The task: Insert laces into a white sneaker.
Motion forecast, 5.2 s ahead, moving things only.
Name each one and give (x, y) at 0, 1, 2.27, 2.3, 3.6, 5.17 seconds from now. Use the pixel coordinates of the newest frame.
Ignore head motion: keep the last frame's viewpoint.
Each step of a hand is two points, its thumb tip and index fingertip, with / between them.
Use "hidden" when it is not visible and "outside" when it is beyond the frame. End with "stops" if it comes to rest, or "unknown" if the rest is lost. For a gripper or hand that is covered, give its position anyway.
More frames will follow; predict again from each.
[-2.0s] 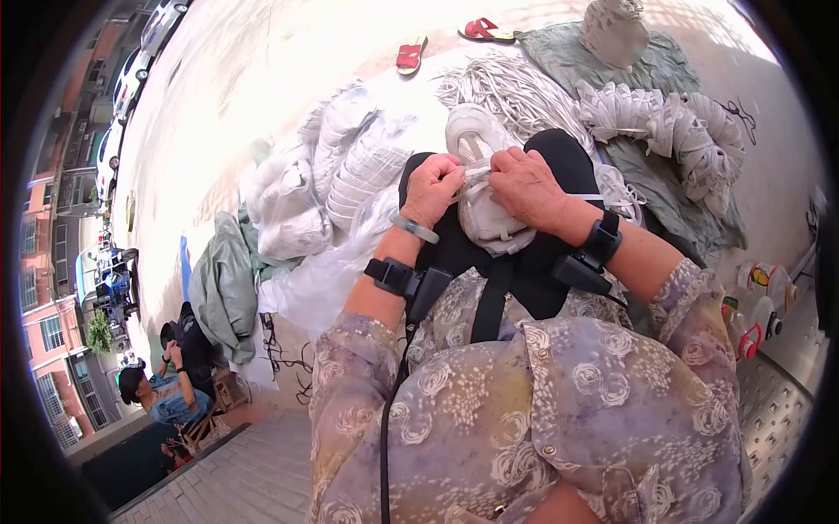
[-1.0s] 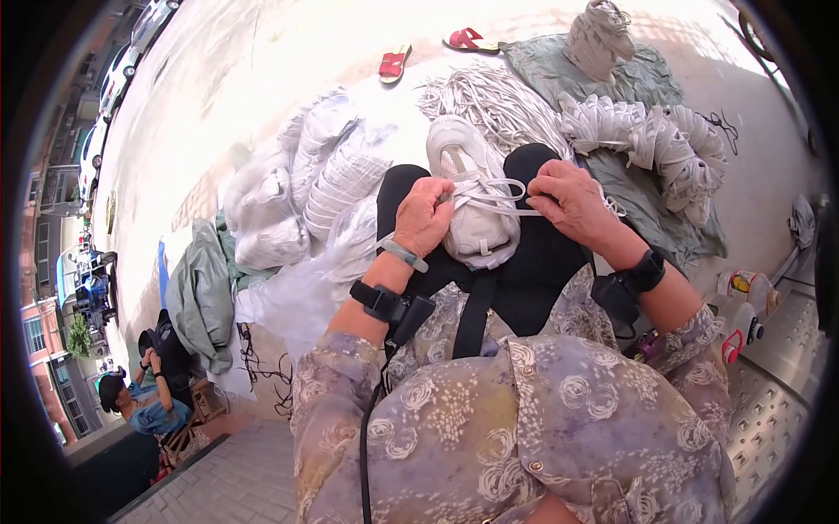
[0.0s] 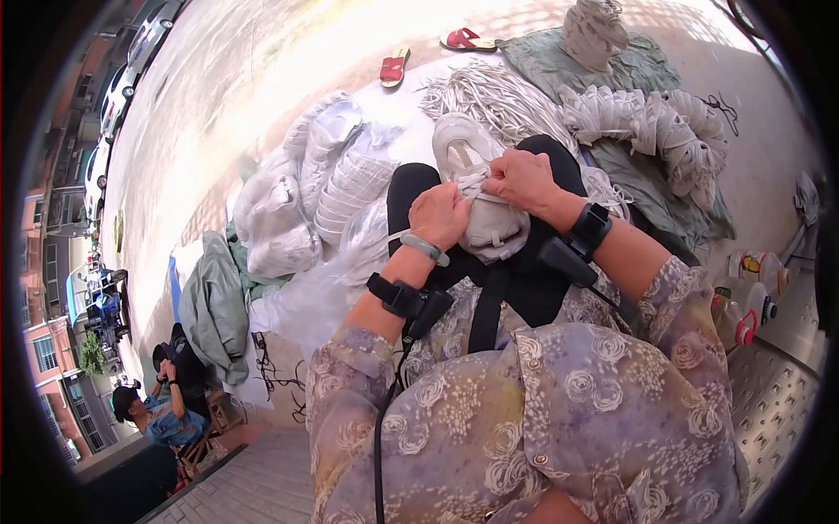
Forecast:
white shoelace: (475, 186) (474, 191) (463, 190) (462, 190) (471, 183) (498, 200)
left hand: (466, 205)/(454, 206) (435, 246)/(424, 257) (342, 239)/(334, 252) (338, 234)/(331, 248) (455, 230)/(453, 201) (293, 323)/(293, 326)
right hand: (490, 189)/(500, 189) (488, 184)/(500, 183) (498, 214)/(509, 198) (496, 214)/(507, 198) (502, 203)/(511, 190) (710, 216)/(709, 208)

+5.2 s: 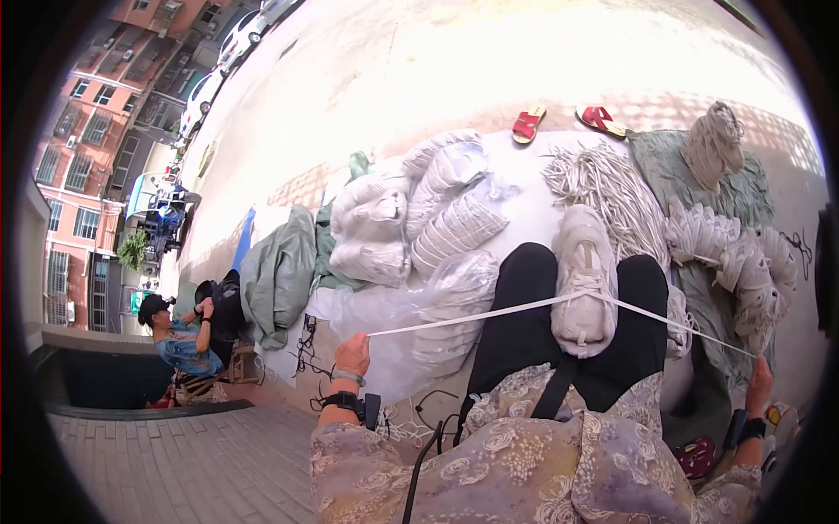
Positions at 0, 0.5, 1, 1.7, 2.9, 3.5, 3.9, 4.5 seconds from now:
white shoelace: (586, 291) (600, 288) (577, 277) (573, 268) (580, 277) (579, 265) stops
left hand: (363, 337)/(361, 339) (345, 326)/(347, 336) (554, 302)/(551, 313) (552, 281)/(558, 290) (562, 283)/(556, 287) (562, 273)/(557, 274) (565, 274)/(560, 273) (575, 306)/(567, 289)
right hand: (757, 365)/(760, 356) (755, 360)/(756, 360) (611, 306)/(610, 308) (611, 282)/(611, 282) (596, 311)/(591, 303) (597, 296)/(591, 280) (597, 296)/(591, 280) (582, 303)/(582, 299)

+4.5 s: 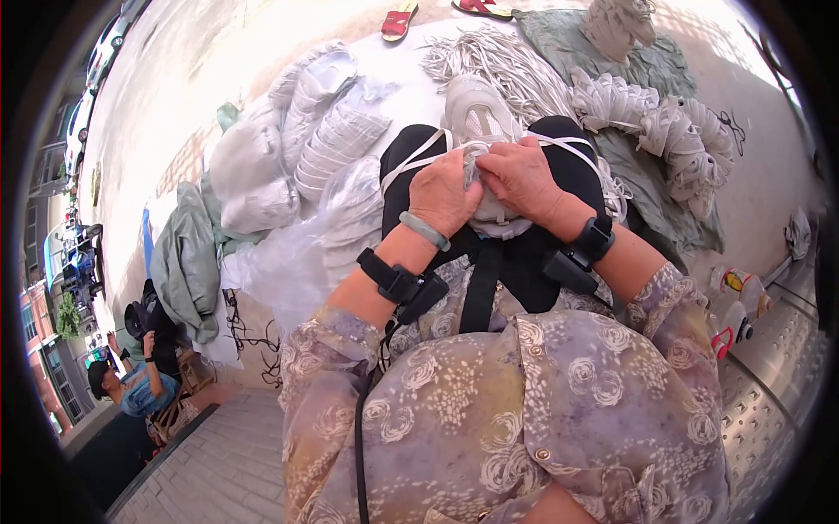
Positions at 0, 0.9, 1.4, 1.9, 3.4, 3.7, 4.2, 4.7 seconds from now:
white shoelace: (477, 148) (502, 151) (492, 155) (482, 155) (487, 152) (480, 155) (500, 144) (495, 143)
left hand: (478, 181)/(464, 164) (469, 180)/(465, 169) (450, 140)/(439, 128) (465, 162)/(460, 162) (477, 150)/(470, 151) (465, 150)/(461, 150) (492, 171)/(490, 164) (494, 173)/(486, 164)
right hand: (485, 176)/(485, 172) (655, 228)/(661, 231) (597, 199)/(601, 189) (528, 186)/(529, 175) (504, 183)/(519, 204) (514, 180)/(529, 178) (503, 193)/(516, 168) (514, 177)/(512, 163)

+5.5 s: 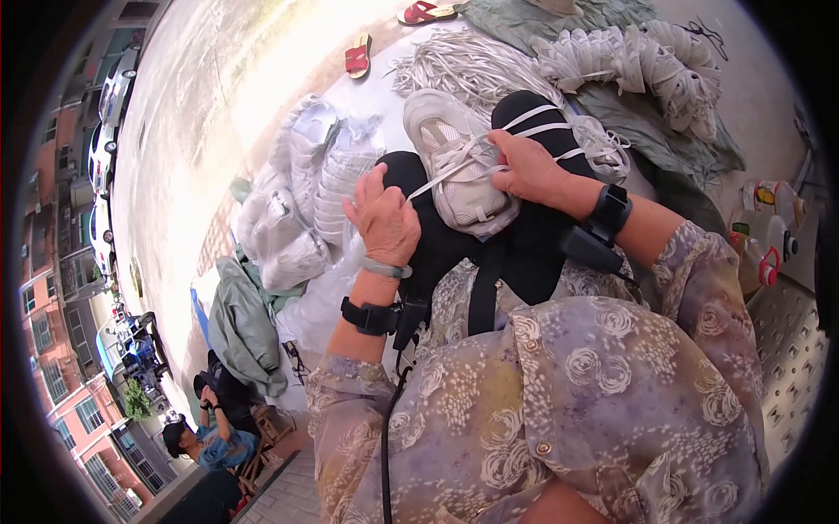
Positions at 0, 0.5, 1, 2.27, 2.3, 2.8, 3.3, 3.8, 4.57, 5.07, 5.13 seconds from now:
white sneaker: (460, 165) (461, 162) (460, 162) (450, 169) (450, 169) (450, 169) (463, 139) (455, 151) (464, 166) stops
white shoelace: (461, 162) (457, 166) (461, 161) (446, 177) (446, 177) (430, 168) (496, 145) (479, 172) (549, 113) (633, 45) (634, 36)
left hand: (402, 207)/(399, 208) (340, 296)/(335, 296) (445, 179)/(432, 181) (377, 230)/(381, 225) (377, 225)/(382, 219) (376, 211)/(375, 200) (470, 163)/(473, 157) (477, 183)/(473, 182) (524, 147)/(501, 152) (605, 61)/(588, 97) (632, 29)/(612, 74)
right hand: (498, 176)/(494, 143) (488, 155)/(494, 134) (492, 147)/(482, 141) (648, 491)/(601, 501) (658, 465)/(607, 467) (480, 95)/(457, 130) (764, 68)/(744, 47) (503, 185)/(498, 173) (603, 86)/(608, 76) (655, 50)/(659, 33) (642, 55)/(645, 38)

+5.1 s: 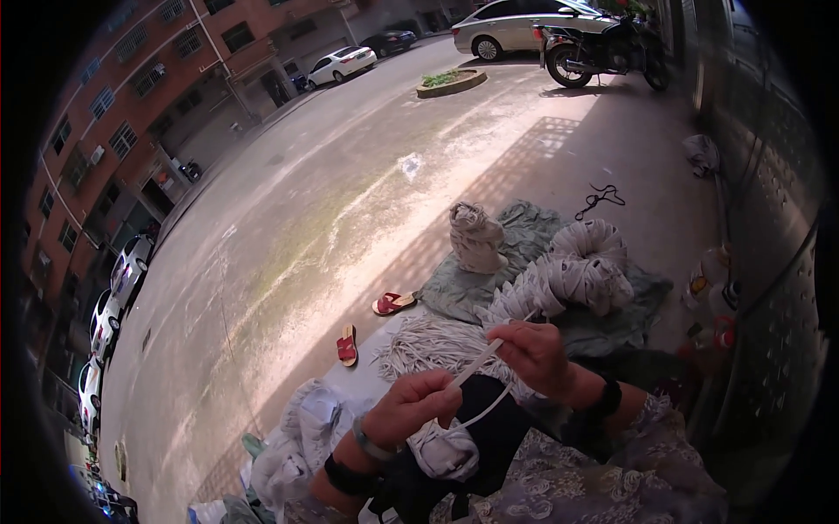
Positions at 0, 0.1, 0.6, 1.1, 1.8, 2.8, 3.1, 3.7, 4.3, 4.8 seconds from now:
white sneaker: (438, 439) (438, 439) (438, 439) (438, 439) (432, 432) (430, 432) (428, 433) (414, 446) (399, 439) (429, 432)
white shoelace: (475, 365) (470, 366) (385, 462) (367, 465) (440, 430) (440, 430) (435, 431) (414, 448) (398, 458) (437, 435)
left hand: (453, 393)/(454, 407) (451, 385)/(452, 402) (163, 349)/(177, 356) (144, 444)/(151, 441) (430, 448)/(428, 445) (431, 454)/(428, 452) (425, 448)/(424, 448) (447, 474)/(444, 475) (471, 479)/(468, 482) (413, 449)/(411, 432)
right hand: (495, 350)/(494, 339) (489, 358)/(487, 348) (545, 295)/(533, 295) (588, 213)/(577, 215) (463, 422)/(465, 423) (461, 422)/(462, 426) (456, 415)/(458, 417) (402, 439)/(412, 440) (405, 435)/(417, 456) (528, 348)/(547, 349)

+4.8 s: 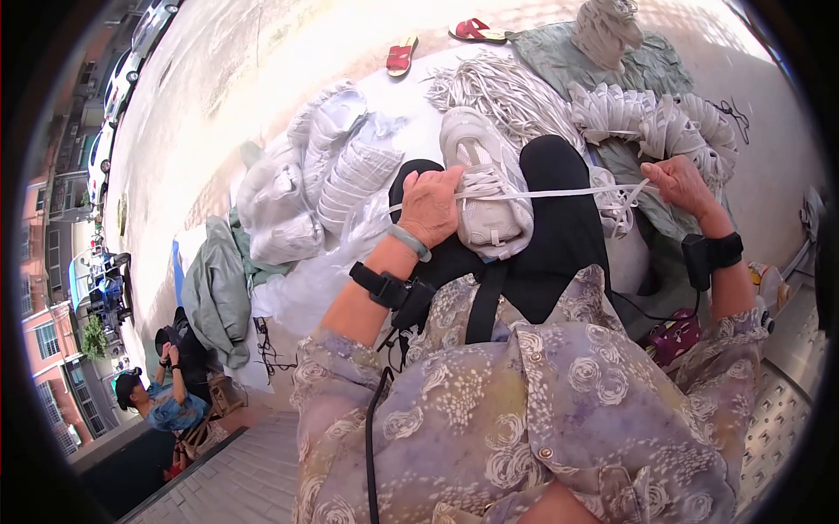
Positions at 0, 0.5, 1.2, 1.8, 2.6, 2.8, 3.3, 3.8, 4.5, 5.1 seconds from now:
white shoelace: (490, 193) (484, 193) (486, 189) (480, 184) (482, 189) (482, 189) (480, 190) (467, 187) (455, 185) (448, 185)
left hand: (452, 197)/(462, 173) (449, 216)/(450, 208) (244, 278)/(244, 285) (441, 214)/(446, 225) (441, 193)/(450, 204) (440, 195)/(443, 202) (456, 201)/(458, 206) (457, 192)/(451, 198) (480, 221)/(460, 193) (462, 207)/(462, 197)
right hand: (646, 167)/(655, 185) (531, 210)/(518, 197) (755, 155)/(755, 151) (523, 197)/(523, 209) (512, 179)/(514, 186) (512, 182)/(514, 186) (508, 193)/(519, 190) (491, 204)/(481, 196) (489, 197)/(478, 192) (471, 204)/(473, 201)

